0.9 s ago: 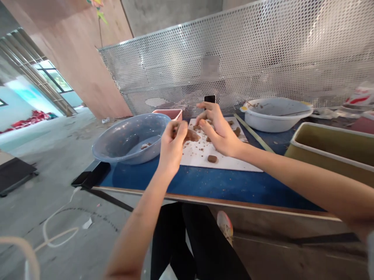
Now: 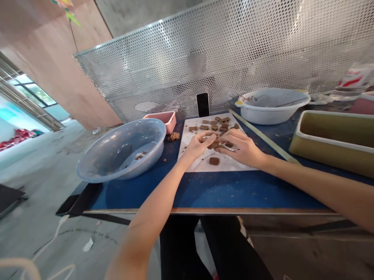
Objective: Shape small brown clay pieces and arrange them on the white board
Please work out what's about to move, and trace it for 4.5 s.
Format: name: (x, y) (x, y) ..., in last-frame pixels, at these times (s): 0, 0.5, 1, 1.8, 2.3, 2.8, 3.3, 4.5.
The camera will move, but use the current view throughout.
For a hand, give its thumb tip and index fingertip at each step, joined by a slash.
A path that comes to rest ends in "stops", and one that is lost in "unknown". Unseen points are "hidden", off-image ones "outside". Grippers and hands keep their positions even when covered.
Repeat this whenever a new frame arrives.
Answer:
rough lump of brown clay: (209, 143) (209, 143) (208, 142) (208, 143) (207, 142) (206, 145) (201, 142) (198, 142)
left hand: (219, 135)/(220, 136) (225, 143)/(220, 146) (223, 141)/(217, 150) (223, 141)/(219, 151) (224, 138)/(217, 150) (214, 135)/(210, 145) (207, 131)/(203, 143) (203, 133)/(204, 138)
right hand: (217, 149)/(216, 143) (219, 145)/(219, 144) (220, 148)/(218, 145) (222, 146)/(220, 145) (222, 143)/(222, 142) (229, 132)/(228, 137) (218, 144)/(217, 144) (220, 141)/(218, 147)

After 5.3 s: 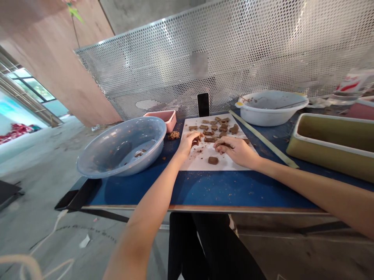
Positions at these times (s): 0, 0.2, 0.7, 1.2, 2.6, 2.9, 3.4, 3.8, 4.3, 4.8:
rough lump of brown clay: (196, 142) (197, 142) (201, 142) (205, 143) (197, 141) (196, 142) (195, 141) (194, 141) (203, 142) (205, 143)
left hand: (201, 132)/(202, 138) (203, 138)/(205, 139) (204, 138)/(202, 141) (222, 147)/(222, 149) (201, 126)/(203, 135) (198, 126)/(203, 135) (195, 127)/(201, 135) (195, 126)/(200, 135) (218, 141)/(217, 145) (222, 146)/(220, 147)
right hand: (215, 145)/(215, 149) (214, 150)/(213, 148) (217, 146)/(215, 143) (215, 147)/(216, 145) (219, 143)/(213, 142) (224, 141)/(213, 141) (217, 146)/(217, 144) (218, 146)/(218, 145) (221, 143)/(209, 139) (217, 148)/(211, 143)

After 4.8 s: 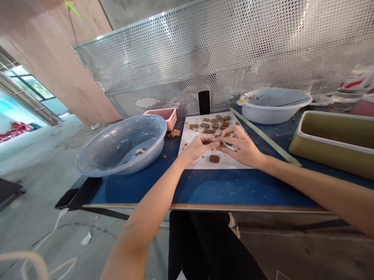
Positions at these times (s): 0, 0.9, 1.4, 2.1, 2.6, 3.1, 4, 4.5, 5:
rough lump of brown clay: (206, 142) (200, 142) (194, 138) (197, 142) (205, 143) (205, 142) hidden hidden (207, 142)
left hand: (223, 145)/(221, 145) (205, 125)/(208, 128) (198, 123)/(202, 126) (205, 127)/(207, 132) (220, 145)/(220, 147) (219, 142)/(220, 145) (222, 143)/(214, 149) (221, 146)/(217, 150) (221, 143)/(215, 151)
right hand: (219, 147)/(212, 142) (222, 142)/(216, 144) (220, 144)/(221, 145) (220, 147)/(218, 147) (221, 146)/(211, 141) (219, 144)/(219, 143) (222, 144)/(223, 141) (220, 147)/(218, 143) (220, 144)/(221, 140)

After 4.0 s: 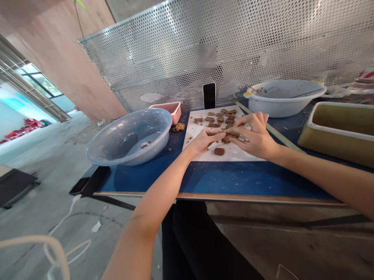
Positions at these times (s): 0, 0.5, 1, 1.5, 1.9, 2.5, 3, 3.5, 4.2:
rough lump of brown clay: hidden hidden (212, 133) (210, 132) (211, 133) hidden hidden (205, 133) (196, 132)
left hand: (227, 134)/(219, 141) (226, 137)/(222, 142) (226, 133)/(220, 143) (225, 134)/(222, 139) (226, 131)/(221, 140) (224, 127)/(217, 141) (227, 130)/(221, 139) (207, 116)/(212, 129) (190, 115)/(200, 125)
right hand: (227, 135)/(228, 132) (225, 139)/(223, 135) (225, 135)/(226, 132) (226, 136)/(223, 131) (227, 134)/(221, 131) (227, 133)/(227, 129) (227, 134)/(226, 131) (230, 131)/(234, 138) (223, 138)/(222, 136)

